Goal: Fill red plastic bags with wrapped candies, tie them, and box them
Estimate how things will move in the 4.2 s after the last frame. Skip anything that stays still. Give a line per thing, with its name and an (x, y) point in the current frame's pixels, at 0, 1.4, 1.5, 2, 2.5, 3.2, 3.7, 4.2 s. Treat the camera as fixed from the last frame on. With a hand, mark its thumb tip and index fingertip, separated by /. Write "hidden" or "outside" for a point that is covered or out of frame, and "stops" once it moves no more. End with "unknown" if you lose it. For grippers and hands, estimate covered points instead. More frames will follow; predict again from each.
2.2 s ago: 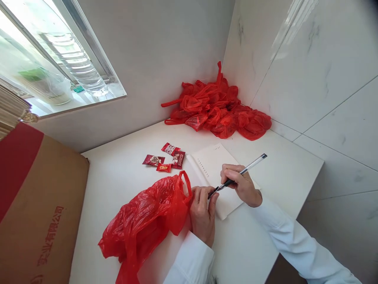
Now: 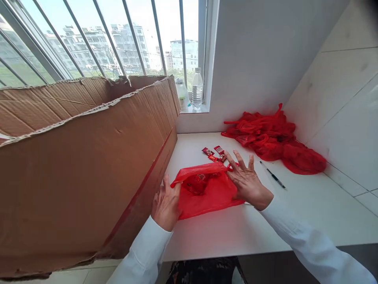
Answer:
red plastic bag with candies: (206, 191) (212, 190) (214, 190) (212, 189) (207, 189) (214, 187) stops
left hand: (176, 210)/(180, 188) (190, 191)/(186, 163) (190, 190)/(187, 163) (193, 188)/(189, 163) (189, 186)/(190, 162) (186, 191)/(189, 166) (189, 193)/(189, 163) (191, 190)/(191, 162)
right hand: (230, 196)/(221, 169) (226, 169)/(212, 172) (226, 149)/(217, 149) (213, 156)/(213, 154) unknown

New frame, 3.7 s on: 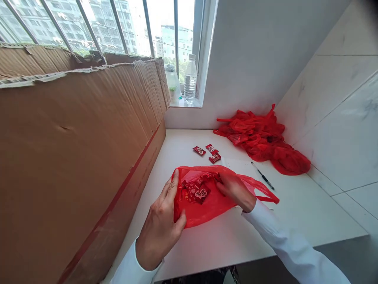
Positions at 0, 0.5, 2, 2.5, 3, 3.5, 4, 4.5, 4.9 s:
red plastic bag with candies: (206, 196) (205, 194) (206, 189) (204, 193) (206, 197) (217, 204) (208, 207) (208, 201) (218, 209)
left hand: (177, 207)/(178, 170) (180, 203)/(181, 168) (183, 185)/(183, 162) (168, 202)/(166, 173) unknown
right hand: (220, 182)/(214, 181) (217, 187)/(215, 183) (221, 188)/(221, 194) (248, 185)/(238, 172) (272, 169)/(264, 159) (269, 181)/(262, 176) unknown

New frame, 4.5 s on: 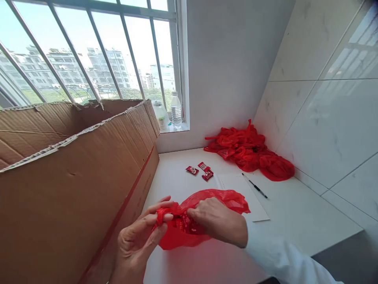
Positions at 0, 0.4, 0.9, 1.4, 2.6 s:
red plastic bag with candies: (195, 219) (202, 224) (206, 220) (219, 244) (202, 235)
left hand: (165, 220)/(172, 219) (179, 263)/(189, 235) (185, 231)/(183, 197) unknown

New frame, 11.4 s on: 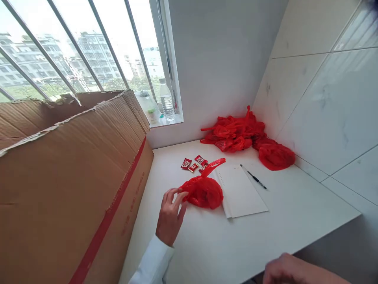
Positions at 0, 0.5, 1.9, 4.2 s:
red plastic bag with candies: (202, 191) (196, 195) (187, 187) (192, 184)
left hand: (185, 201)/(189, 194) (184, 188)/(189, 186) (168, 157)/(172, 156) (182, 185)/(185, 177)
right hand: (268, 277)/(264, 275) (201, 183)/(198, 184) (195, 181)/(193, 183) (213, 180)/(204, 170)

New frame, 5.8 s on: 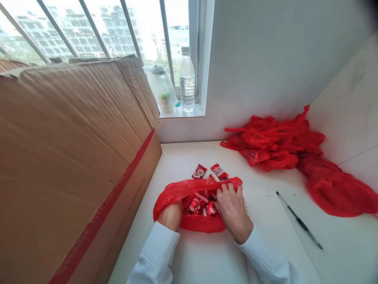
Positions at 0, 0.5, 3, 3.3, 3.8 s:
red plastic bag with candies: (198, 205) (198, 214) (202, 234) (202, 231) (197, 230)
right hand: (219, 201)/(219, 199) (225, 208)/(223, 205) (226, 219)/(222, 213) (237, 211)/(229, 202) (192, 220)/(186, 222)

